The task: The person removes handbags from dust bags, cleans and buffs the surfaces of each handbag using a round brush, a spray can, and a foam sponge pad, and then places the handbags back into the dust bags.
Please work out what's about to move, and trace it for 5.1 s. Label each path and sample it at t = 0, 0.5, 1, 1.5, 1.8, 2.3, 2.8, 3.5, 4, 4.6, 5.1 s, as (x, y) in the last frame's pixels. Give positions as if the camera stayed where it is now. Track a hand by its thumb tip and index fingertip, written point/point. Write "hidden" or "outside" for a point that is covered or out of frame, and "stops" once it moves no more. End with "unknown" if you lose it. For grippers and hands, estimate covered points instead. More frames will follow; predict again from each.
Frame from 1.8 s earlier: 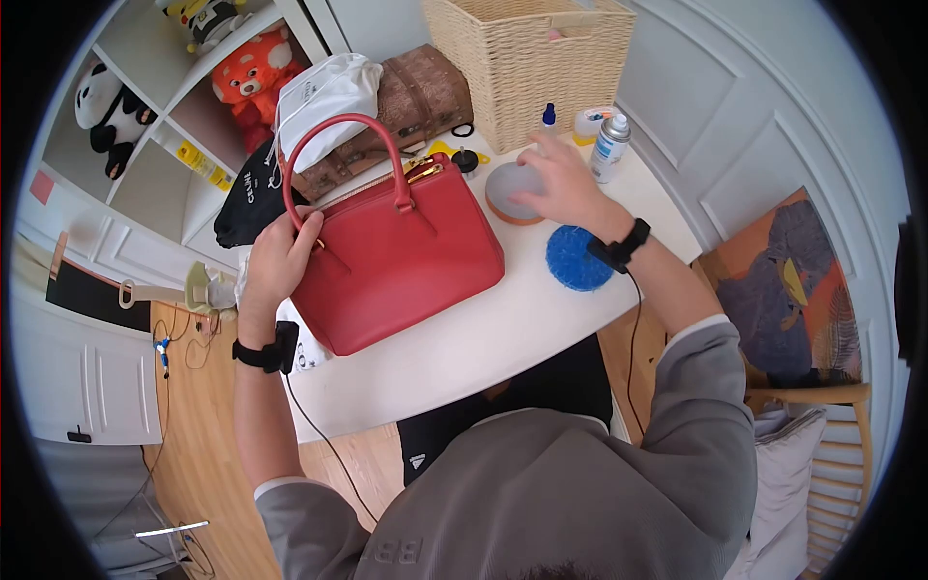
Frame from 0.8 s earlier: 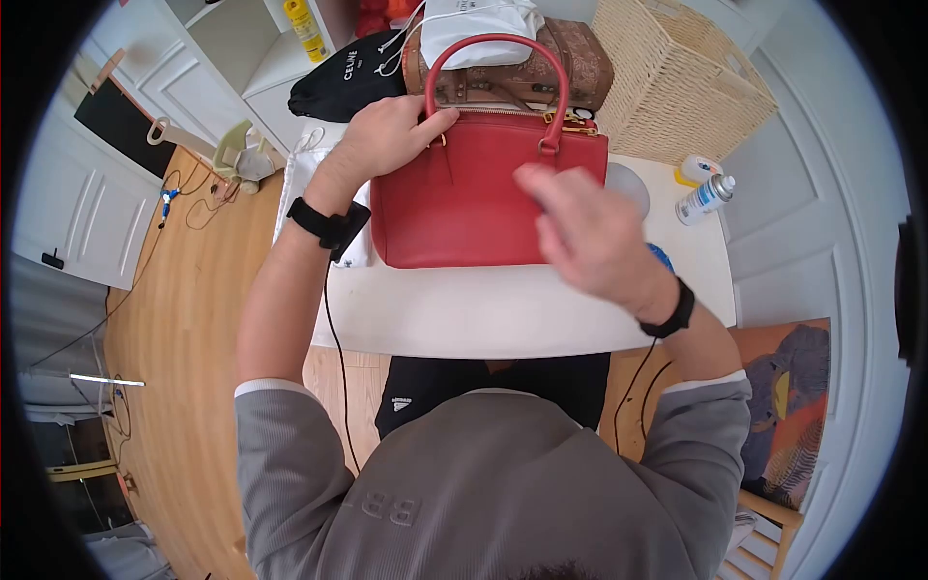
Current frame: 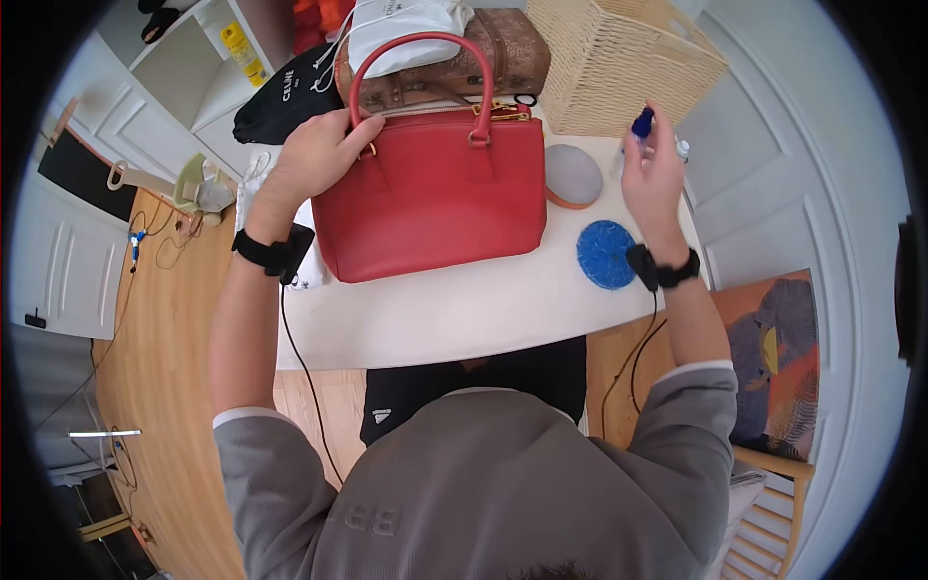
small clear spray bottle with blue cap: (634, 139) (612, 133) stops
round orange and gray foam sponge pad: (573, 177) (573, 177) (573, 177) (581, 135) (529, 143) (517, 257) (423, 164) (490, 292) (417, 229) (323, 198) (445, 297)
left hand: (374, 120)/(362, 132) (372, 123)/(372, 127) (372, 122)/(380, 116) (364, 125)/(364, 136) (367, 127)/(364, 143) (376, 124)/(368, 147) (369, 129)/(365, 146) (375, 127)/(366, 150) (373, 123)/(362, 149) (361, 100)/(365, 143) (389, 139)/(373, 141)
right hand: (628, 136)/(643, 109) (606, 121)/(620, 115) (569, 152)/(585, 118) (559, 159)/(572, 122) (533, 188)/(514, 145) (519, 297)/(506, 255) (432, 204)/(409, 154) (505, 321)/(474, 277) (432, 263)/(400, 220) (331, 238)/(317, 191) (472, 325)/(448, 298)

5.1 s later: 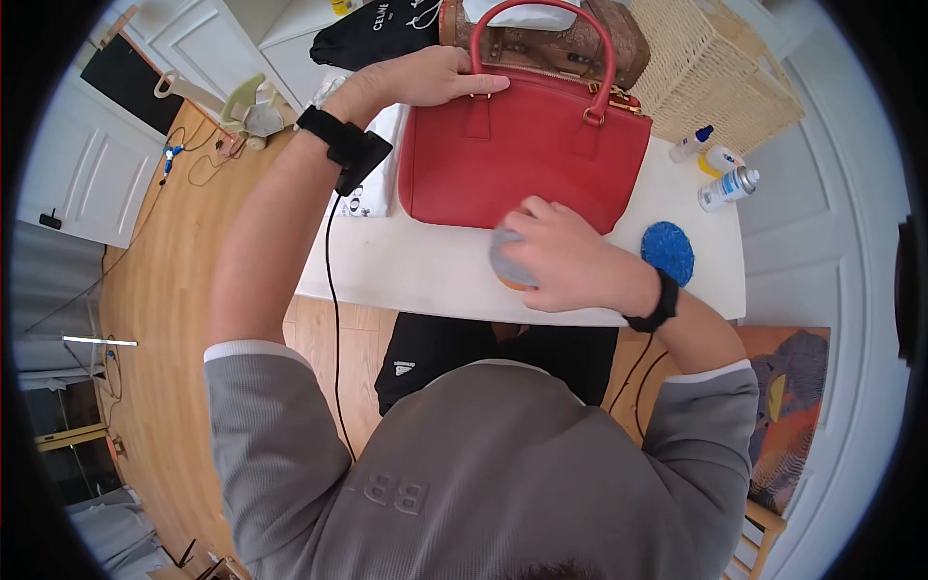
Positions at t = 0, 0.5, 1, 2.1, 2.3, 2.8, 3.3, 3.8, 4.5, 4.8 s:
red leather handbag: (522, 152) (528, 151) (523, 153) (525, 151) (526, 158) (532, 168) (550, 182) (550, 179) (546, 181) (559, 167)
round orange and gray foam sponge pad: (522, 254) (448, 195) (662, 233) (663, 160) (656, 207) (668, 189) (642, 207) (651, 194) (693, 169) (664, 167)
left hand: (500, 85)/(475, 85) (489, 101)/(479, 88) (494, 88)/(481, 86) (493, 88)/(487, 88) (493, 97)/(485, 90) (479, 130)/(458, 114) (493, 145)/(486, 81) (484, 148)/(489, 93) (476, 149)/(490, 100) (486, 127)/(534, 89)
right hand: (540, 289)/(521, 257) (454, 231)/(437, 208) (649, 263)/(641, 228) (677, 145)/(659, 129) (664, 176)/(644, 172) (674, 170)/(650, 164) (639, 220)/(616, 205) (655, 208)/(652, 196) (695, 173)/(681, 149) (661, 179)/(644, 155)

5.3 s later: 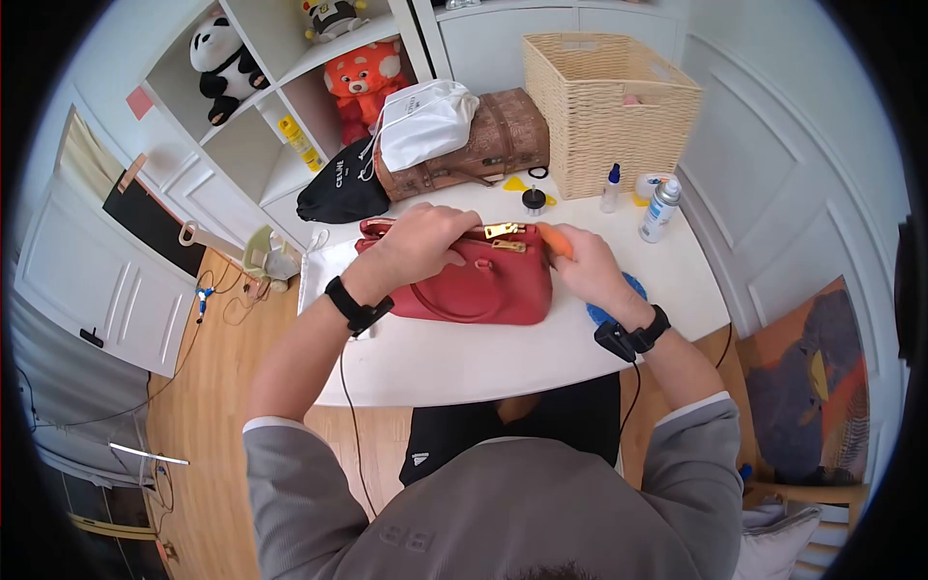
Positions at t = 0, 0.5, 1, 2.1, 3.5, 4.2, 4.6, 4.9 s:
red leather handbag: (467, 275) (467, 277) (454, 276) (465, 266) (460, 264) (453, 254) stops
round orange and gray foam sponge pad: (555, 244) (536, 270) (488, 311) (550, 185) (539, 171) (512, 192) (528, 265) (527, 316)
left hand: (466, 258)/(477, 226) (430, 271)/(437, 268) (435, 269)/(450, 226) (407, 298)/(440, 278) (424, 263)/(416, 214) (393, 198)/(410, 197) (401, 193)/(410, 197) (404, 191)/(409, 213)
right hand: (559, 255)/(551, 235) (536, 278)/(529, 264) (477, 346)/(481, 283) (542, 218)/(533, 149) (526, 197)/(532, 142) (511, 222)/(491, 184) (527, 293)/(515, 257) (533, 337)/(515, 306)

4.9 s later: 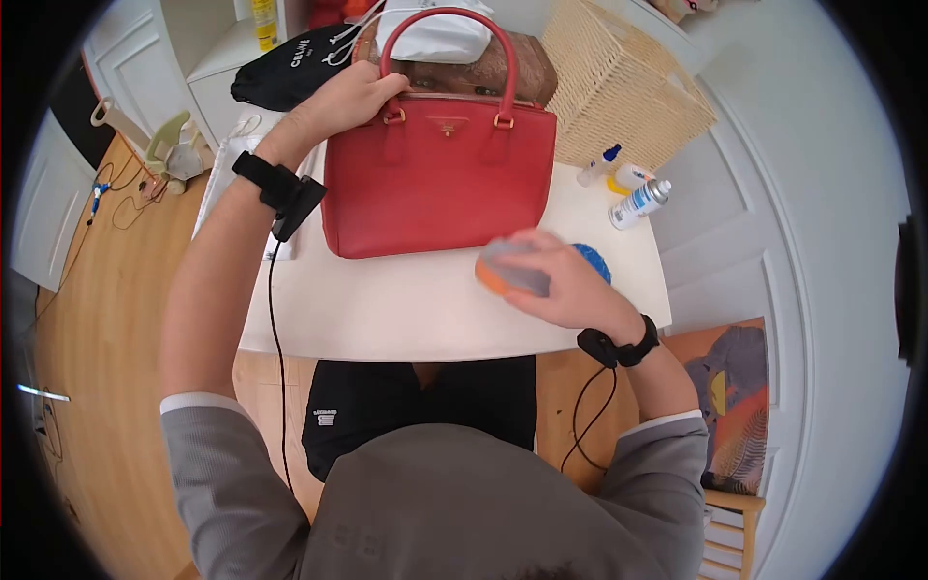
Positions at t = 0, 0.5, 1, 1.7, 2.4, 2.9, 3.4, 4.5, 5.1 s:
round orange and gray foam sponge pad: (512, 268) (465, 167) (467, 173) (415, 268) (387, 245) (358, 221) (521, 212) (555, 243) (583, 177)
left hand: (402, 79)/(391, 109) (395, 83)/(412, 91) (410, 80)/(415, 95) (420, 89)/(393, 118) (416, 101)/(390, 113) (414, 118)/(402, 119) (408, 105)/(396, 111) (406, 104)/(395, 109) (418, 121)/(386, 116)
right hand: (514, 294)/(501, 253) (447, 201)/(458, 155) (446, 219)/(448, 163) (421, 307)/(407, 266) (390, 273)/(389, 239) (354, 245)/(347, 226) (517, 243)/(512, 221) (553, 255)/(549, 228) (593, 149)/(568, 143)

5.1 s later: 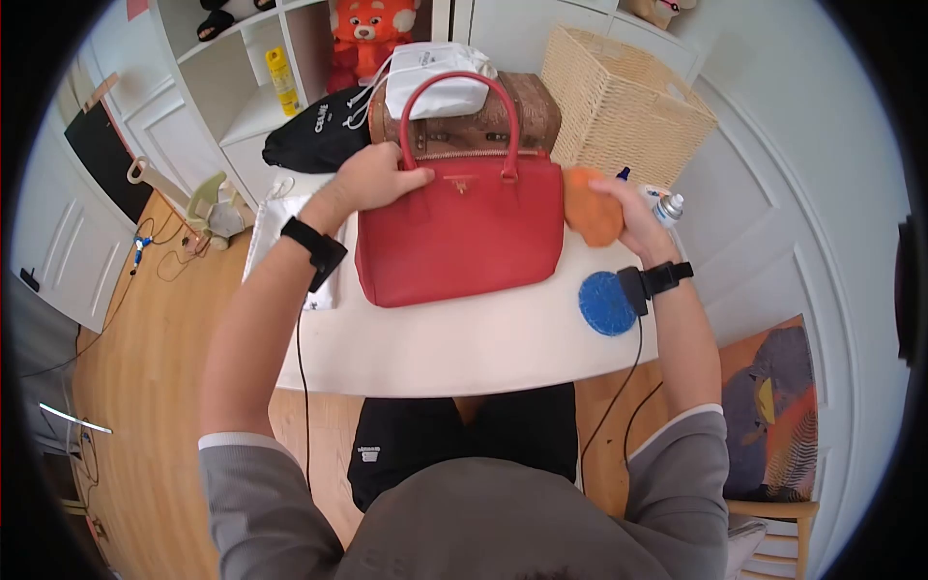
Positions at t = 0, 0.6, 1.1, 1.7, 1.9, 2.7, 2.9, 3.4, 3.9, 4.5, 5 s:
red leather handbag: (460, 229) (464, 236) (464, 237) (462, 235) (463, 235) (468, 226) (472, 229) (472, 238) (479, 246) (492, 243) (489, 230)
round orange and gray foam sponge pad: (592, 206) (592, 221) (576, 266) (573, 250) (571, 255) (552, 211) (566, 233) (507, 216) (493, 170) (520, 277) (530, 301)
left hand: (432, 176)/(405, 173) (438, 194)/(418, 175) (437, 193)/(408, 178) (434, 193)/(413, 178) (434, 193)/(419, 171) (401, 227)/(446, 171) (401, 226)/(440, 175) (418, 252)/(428, 206) (453, 269)/(467, 203) (477, 261)/(514, 221) (516, 228)/(528, 188)
right hand: (595, 178)/(573, 175) (582, 197)/(562, 199) (567, 228)/(553, 238) (565, 208)/(557, 222) (556, 227)/(557, 228) (536, 208)/(557, 207) (553, 218)/(569, 223) (492, 218)/(504, 205) (478, 174)/(477, 160) (505, 296)/(514, 243) (513, 325)/(538, 274)

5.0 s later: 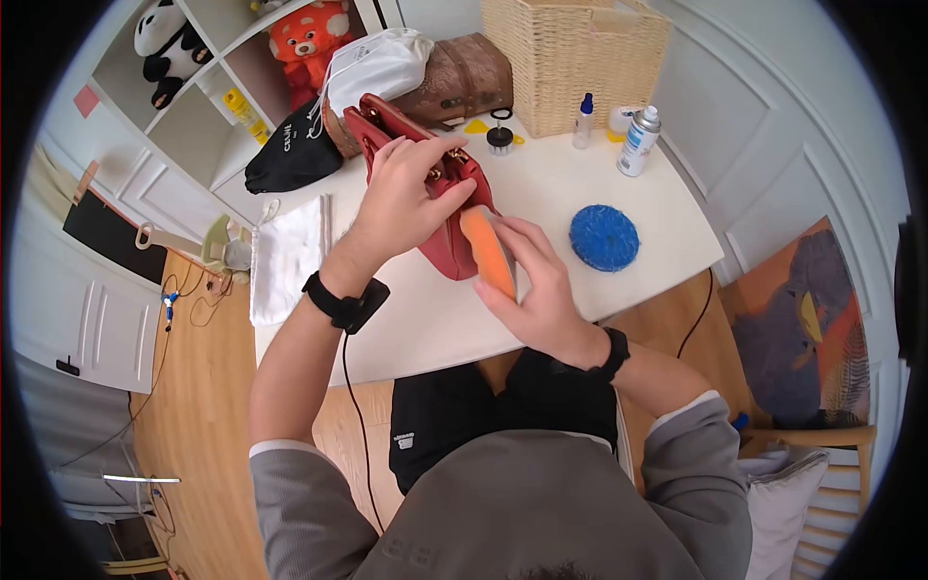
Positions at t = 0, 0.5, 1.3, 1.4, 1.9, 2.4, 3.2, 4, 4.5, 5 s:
red leather handbag: (435, 196) (446, 194) (418, 187) (421, 187) (444, 237) (379, 258) (452, 199) (440, 190) (402, 208) (378, 203)
round orange and gray foam sponge pad: (492, 255) (474, 259) (506, 275) (523, 268) (525, 194) (465, 219) (550, 214) (523, 186) (492, 188) (382, 230)
left hand: (462, 186)/(462, 143) (477, 201)/(474, 153) (399, 137)/(395, 113) (403, 139)/(399, 114) (406, 279)/(393, 227) (284, 274)/(268, 226) (385, 224)/(396, 209) (403, 203)/(426, 196) (317, 233)/(340, 199) (390, 298)/(346, 221)
right hand: (480, 284)/(493, 225) (471, 281)/(475, 247) (501, 302)/(488, 275) (520, 296)/(507, 272) (548, 218)/(526, 183) (481, 246)/(446, 216) (544, 211)/(528, 193) (494, 181)/(496, 158) (464, 191)/(470, 170) (411, 260)/(358, 224)

